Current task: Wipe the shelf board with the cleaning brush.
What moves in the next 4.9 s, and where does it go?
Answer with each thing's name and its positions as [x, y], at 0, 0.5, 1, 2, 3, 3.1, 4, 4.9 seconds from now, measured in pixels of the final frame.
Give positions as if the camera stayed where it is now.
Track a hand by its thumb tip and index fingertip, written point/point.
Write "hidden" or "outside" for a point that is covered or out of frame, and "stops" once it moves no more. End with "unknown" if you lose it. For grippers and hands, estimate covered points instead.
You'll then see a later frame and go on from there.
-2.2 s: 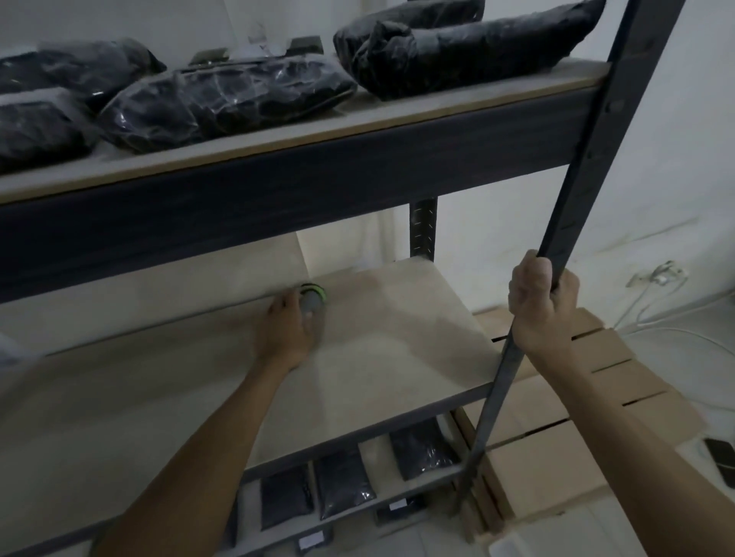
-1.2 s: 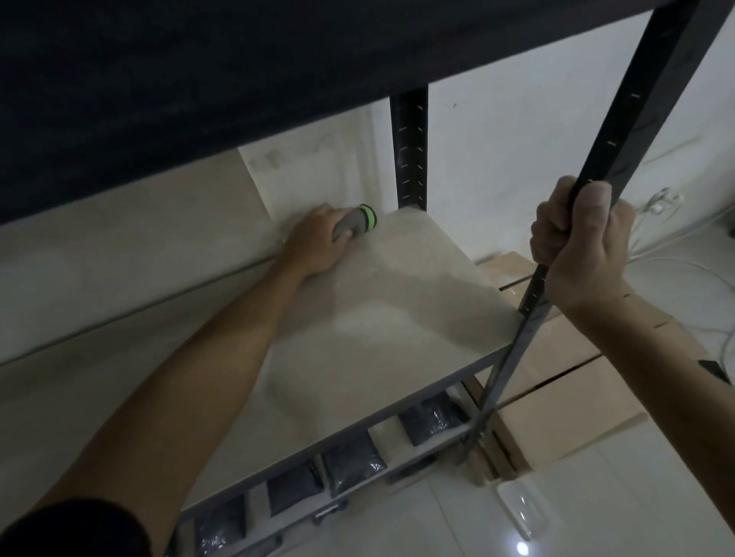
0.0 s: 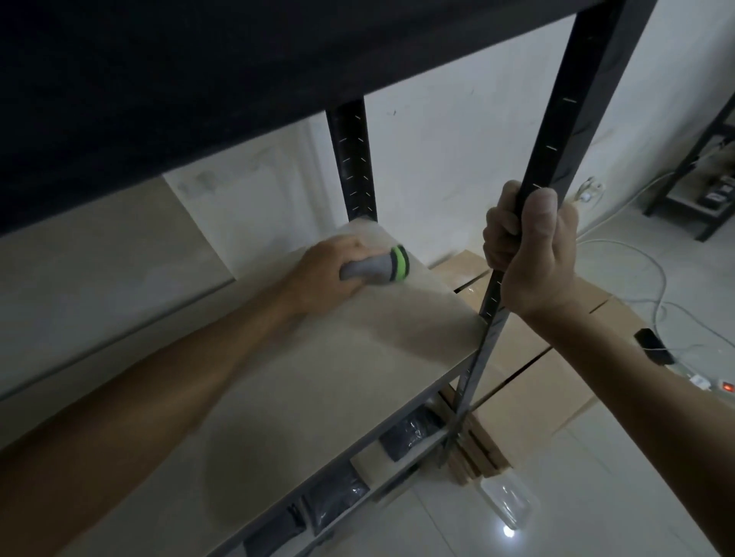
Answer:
grey cleaning pad with green stripe: [372, 269] [404, 270] [437, 282] [370, 300] [424, 423] [386, 356] [422, 273] [425, 350]
left hand: [359, 277]/[374, 257] [392, 279]/[415, 257] [430, 284]/[452, 262] [368, 309]/[376, 272] [407, 429]/[427, 372] [373, 366]/[380, 318] [419, 276]/[419, 245] [415, 357]/[430, 315]
right hand: [542, 162]/[510, 230] [543, 160]/[505, 234] [541, 168]/[513, 233] [546, 162]/[520, 236] [537, 174]/[527, 240] [537, 173]/[529, 238] [532, 175]/[520, 237] [537, 172]/[520, 240]

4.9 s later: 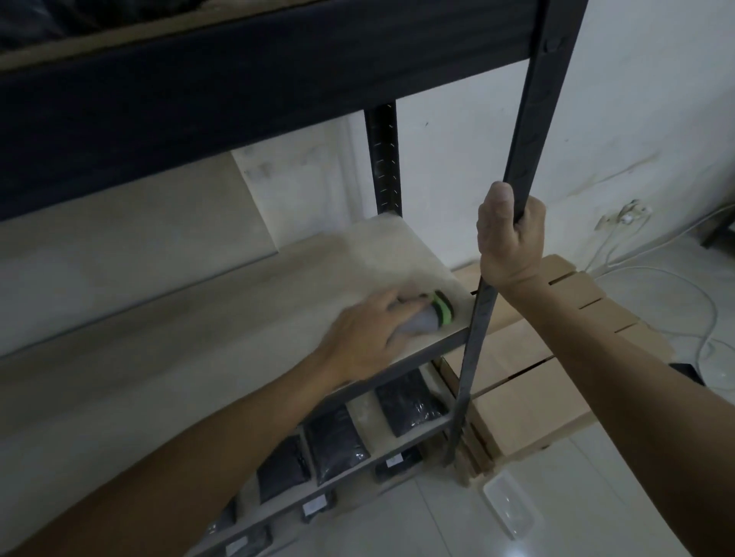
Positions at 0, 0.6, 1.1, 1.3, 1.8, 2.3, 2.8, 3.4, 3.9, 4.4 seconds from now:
grey cleaning pad with green stripe: [420, 318] [316, 260] [380, 363] [342, 316] [357, 377] [233, 293] [256, 296] [250, 355] [184, 380] [199, 479]
left hand: [411, 322]/[428, 290] [312, 271]/[312, 247] [369, 373]/[389, 331] [333, 322]/[343, 288] [346, 381]/[366, 343] [228, 304]/[231, 279] [251, 307]/[256, 277] [239, 372]/[250, 331] [179, 391]/[187, 351] [196, 451]/[189, 429]
right hand: [498, 170]/[491, 224] [499, 168]/[494, 223] [502, 169]/[494, 225] [497, 168]/[495, 224] [501, 171]/[498, 226] [342, 321]/[354, 288] [327, 323]/[332, 278] [331, 326]/[336, 281] [332, 326]/[337, 281] [227, 423]/[243, 429]

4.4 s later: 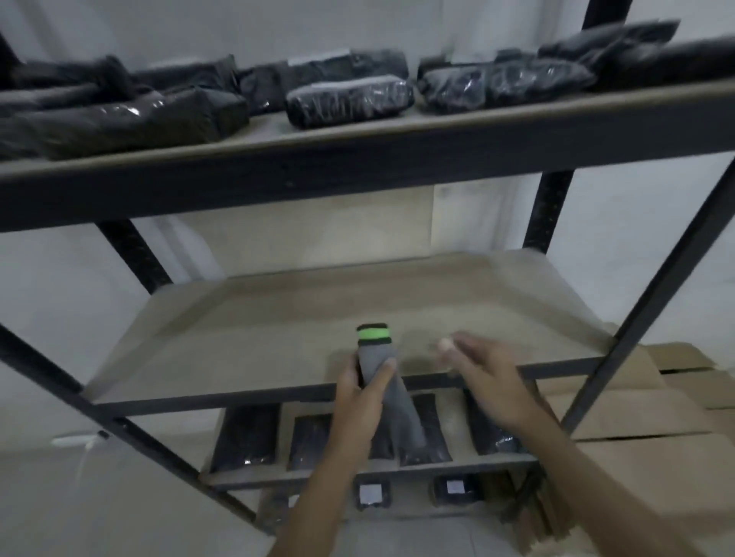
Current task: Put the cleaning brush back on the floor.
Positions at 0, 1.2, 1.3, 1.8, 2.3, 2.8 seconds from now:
grey cleaning pad with green stripe: [387, 385] outside outside outside outside outside
left hand: [392, 365]/[385, 351] [563, 521]/[514, 462] outside/[618, 528] outside outside outside
right hand: [435, 346]/[431, 359] [639, 493]/[620, 482] [691, 540]/[680, 528] outside outside outside

